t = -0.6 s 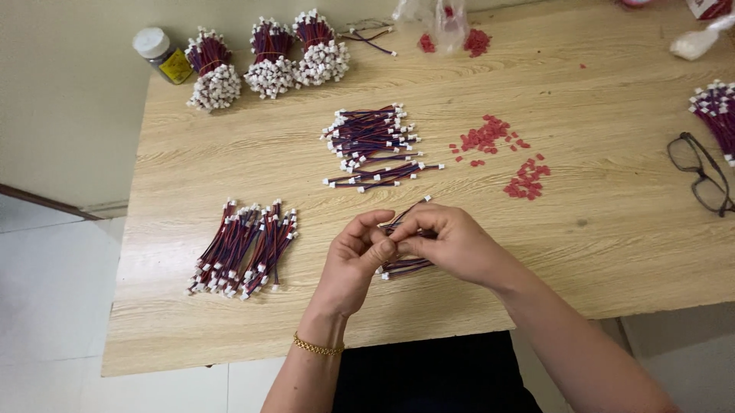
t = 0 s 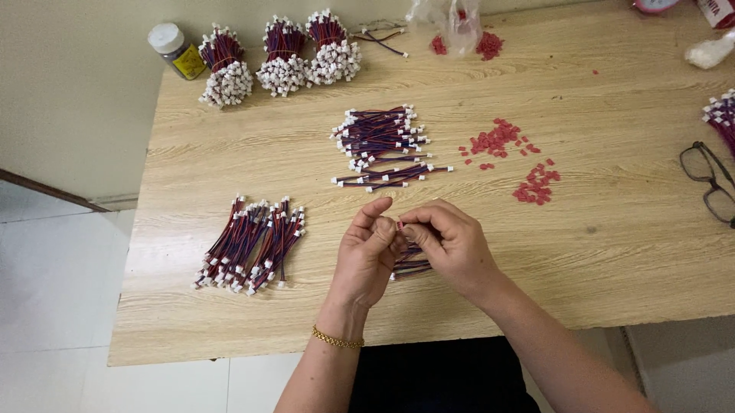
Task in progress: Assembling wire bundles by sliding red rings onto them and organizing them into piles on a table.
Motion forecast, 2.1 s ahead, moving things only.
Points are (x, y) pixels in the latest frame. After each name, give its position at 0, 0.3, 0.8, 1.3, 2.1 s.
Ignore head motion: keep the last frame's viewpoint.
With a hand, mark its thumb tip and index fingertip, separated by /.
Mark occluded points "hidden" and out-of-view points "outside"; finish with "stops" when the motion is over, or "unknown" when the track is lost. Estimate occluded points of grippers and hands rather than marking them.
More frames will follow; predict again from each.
left hand: (392, 221)/(389, 203) (393, 223)/(389, 203) (390, 225)/(384, 203) (390, 222)/(383, 204) (433, 278)/(437, 239)
right hand: (401, 226)/(400, 220) (405, 225)/(401, 221) (405, 226)/(397, 220) (403, 226)/(395, 218) (431, 275)/(435, 273)

